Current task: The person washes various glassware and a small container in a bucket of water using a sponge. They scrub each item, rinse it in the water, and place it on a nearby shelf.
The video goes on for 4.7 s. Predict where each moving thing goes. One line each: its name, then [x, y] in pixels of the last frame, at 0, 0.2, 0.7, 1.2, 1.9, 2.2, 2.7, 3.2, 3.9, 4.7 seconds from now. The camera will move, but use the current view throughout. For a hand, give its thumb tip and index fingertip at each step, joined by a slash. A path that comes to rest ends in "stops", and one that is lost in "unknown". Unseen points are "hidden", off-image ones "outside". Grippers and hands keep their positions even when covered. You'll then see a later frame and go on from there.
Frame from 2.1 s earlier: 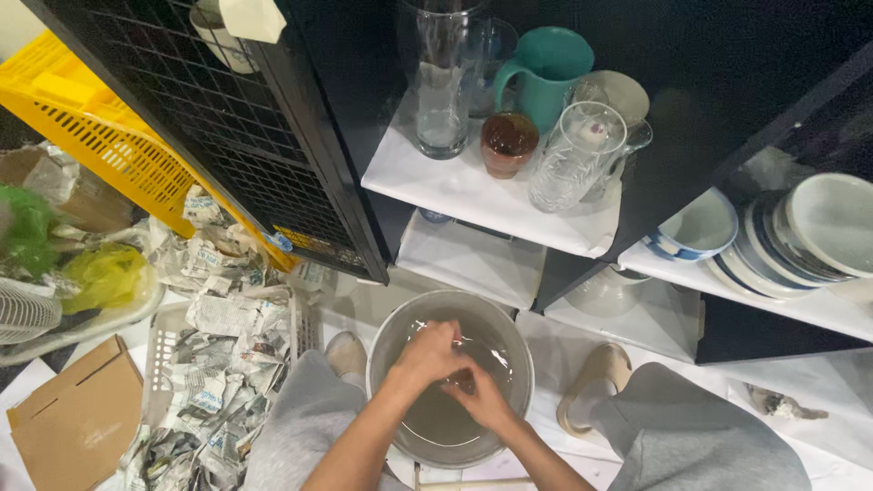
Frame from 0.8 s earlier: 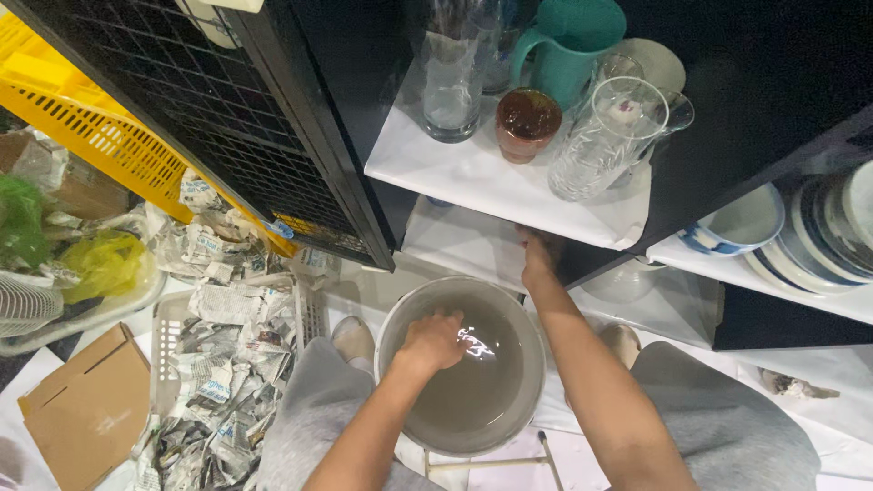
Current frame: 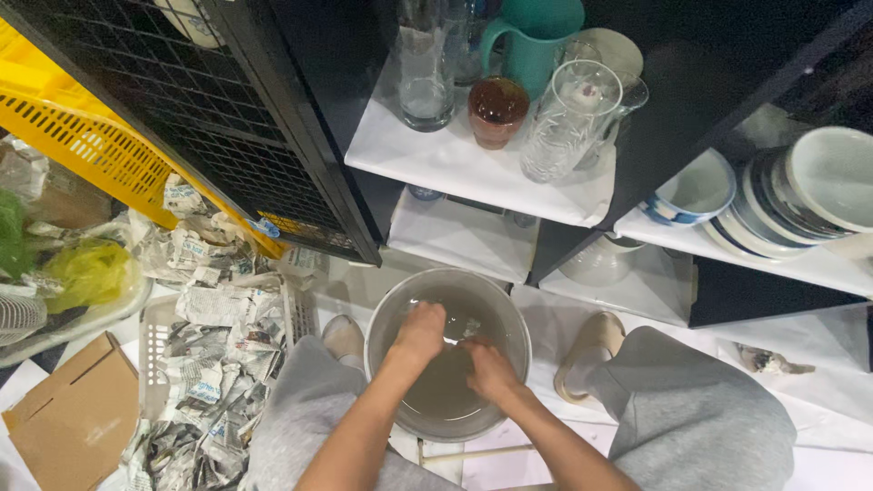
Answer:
patterned clear glass tumbler: [569, 121] [569, 121] [569, 121] [567, 139] [475, 324] [464, 341] [450, 346] [446, 360] [442, 370] [444, 363]
left hand: [434, 329]/[436, 318] [436, 347]/[436, 324] [438, 350]/[442, 327] [447, 356]/[440, 334] [434, 347]/[428, 331] [430, 361]/[424, 341] [449, 355]/[442, 346] [447, 350]/[440, 353] [443, 348]/[426, 350] [434, 340]/[442, 366]
right hand: [470, 368]/[463, 349] [478, 318]/[483, 305] [526, 166]/[618, 88] [524, 171]/[560, 155] [451, 345]/[481, 322] [450, 346]/[469, 303] [446, 365]/[456, 327] [447, 380]/[457, 337] [435, 382]/[457, 338] [447, 344]/[459, 350]

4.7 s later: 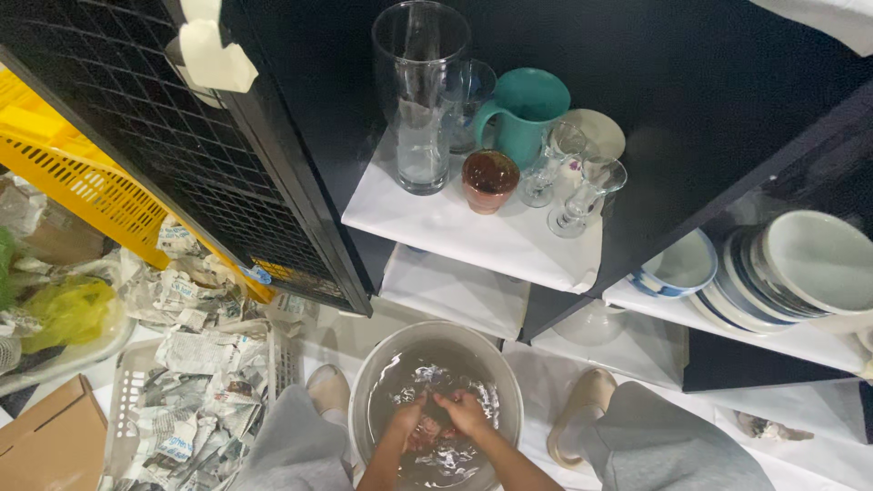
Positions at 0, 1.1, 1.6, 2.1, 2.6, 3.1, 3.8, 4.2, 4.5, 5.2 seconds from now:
left hand: [424, 390]/[432, 417] [429, 394]/[428, 394] [434, 397]/[429, 400] [450, 448]/[432, 407] [421, 398]/[428, 417] [457, 439]/[438, 414] [439, 385]/[434, 385] [431, 392]/[431, 382] [432, 399]/[430, 393] [421, 432]/[421, 389]
right hand: [437, 396]/[450, 401] [453, 378]/[448, 400] [449, 380]/[452, 398] [442, 398]/[455, 417] [436, 403]/[459, 415] [440, 393]/[455, 391] [446, 377]/[428, 398] [444, 379]/[433, 393] [443, 390]/[443, 406] [426, 410]/[438, 415]

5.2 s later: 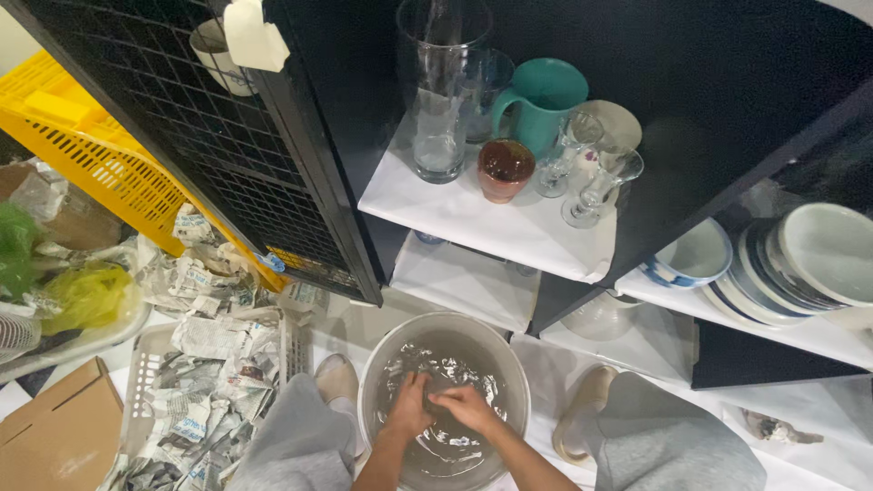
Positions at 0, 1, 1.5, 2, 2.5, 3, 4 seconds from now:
patterned clear glass tumbler: [436, 401] [449, 397] [450, 398] [450, 380] [458, 374] [454, 401] [457, 376]
left hand: [428, 422]/[428, 380] [456, 395]/[441, 384] [458, 424]/[443, 395] [457, 401]/[432, 368] [470, 384]/[446, 355] [462, 418]/[442, 401] [454, 402]/[440, 351]
right hand: [434, 400]/[445, 405] [459, 372]/[464, 383] [456, 387]/[459, 383] [443, 375]/[460, 353] [471, 360]/[460, 364] [452, 377]/[468, 369] [473, 361]/[453, 366]

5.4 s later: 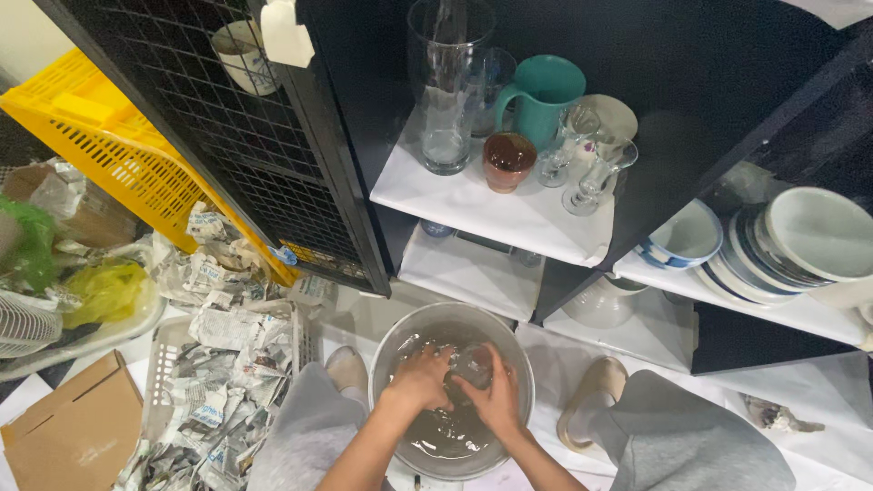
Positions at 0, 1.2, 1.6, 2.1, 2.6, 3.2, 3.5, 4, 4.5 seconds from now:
patterned clear glass tumbler: [472, 366] [470, 371] [467, 364] [467, 360] [467, 308] [428, 240] stops
left hand: [447, 411]/[448, 349] [445, 407]/[443, 349] [448, 406]/[451, 349] [446, 399]/[447, 346] [435, 373]/[420, 321] [438, 369]/[427, 322] [440, 369]/[430, 326] [447, 382]/[440, 338] [448, 386]/[439, 347]
right hand: [456, 382]/[484, 341] [460, 381]/[480, 344] [456, 381]/[478, 342] [455, 380]/[478, 342] [443, 320]/[475, 289] [414, 256]/[445, 222] [428, 261]/[447, 234] [512, 228]/[549, 170] [538, 196]/[565, 182]

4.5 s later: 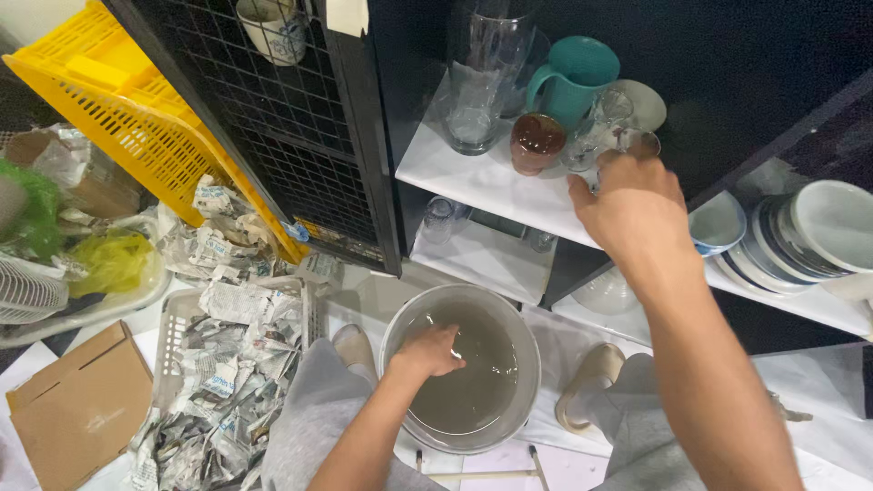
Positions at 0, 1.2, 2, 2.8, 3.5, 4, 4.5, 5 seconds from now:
small flared stemmed glass: [628, 154] [464, 384] [452, 379] [453, 392] [459, 388] [460, 375] [462, 364] [458, 373]
left hand: [462, 366]/[453, 328] [467, 398]/[467, 398] [446, 397]/[439, 383] [454, 398]/[442, 395] [458, 414]/[458, 384] [462, 397]/[453, 385] [470, 372]/[465, 369] [468, 367]/[453, 357]
right hand: [575, 181]/[601, 169] [460, 381]/[459, 383] [454, 374]/[458, 368] [464, 371]/[453, 386] [453, 382]/[471, 380] [465, 365]/[470, 363] [469, 345]/[476, 343] [466, 363]/[465, 380]

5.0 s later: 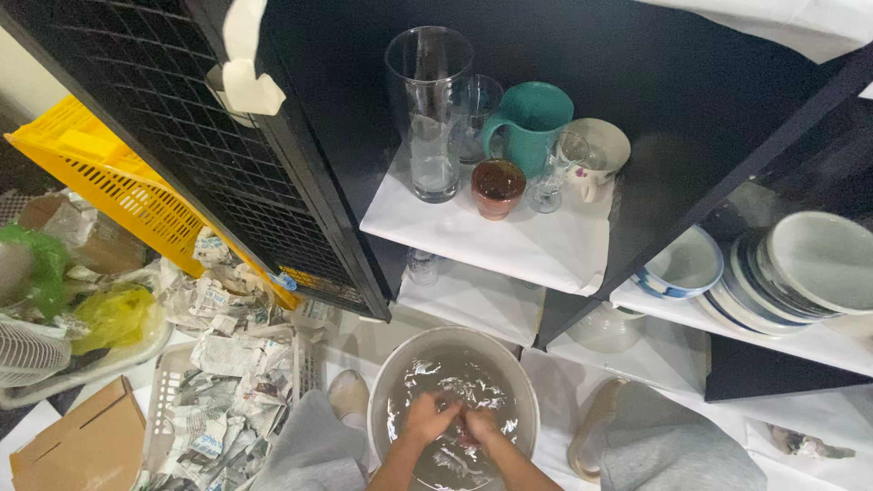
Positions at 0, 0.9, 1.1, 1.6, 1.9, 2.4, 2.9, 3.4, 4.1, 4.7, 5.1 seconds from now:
small flared stemmed glass: [453, 412] [450, 404] [456, 410] [447, 409] [450, 422] [443, 431] [445, 425] [450, 408] [456, 414] [441, 422] [446, 418]
left hand: [457, 408]/[444, 398] [454, 418]/[452, 400] [462, 420]/[458, 413] [452, 402]/[446, 392] [453, 416]/[455, 411] [446, 424]/[445, 421] [447, 416]/[447, 411] [450, 401]/[449, 396] [440, 405]/[446, 401] [432, 408]/[429, 399] [449, 409]/[425, 394]
right hand: [459, 402]/[460, 421] [445, 397]/[458, 391] [459, 384]/[470, 382] [449, 412]/[445, 413] [452, 432]/[453, 414] [451, 436]/[445, 418] [441, 445]/[442, 415] [452, 398]/[459, 392] [468, 393]/[466, 392] [441, 416]/[447, 399] [446, 436]/[453, 408]

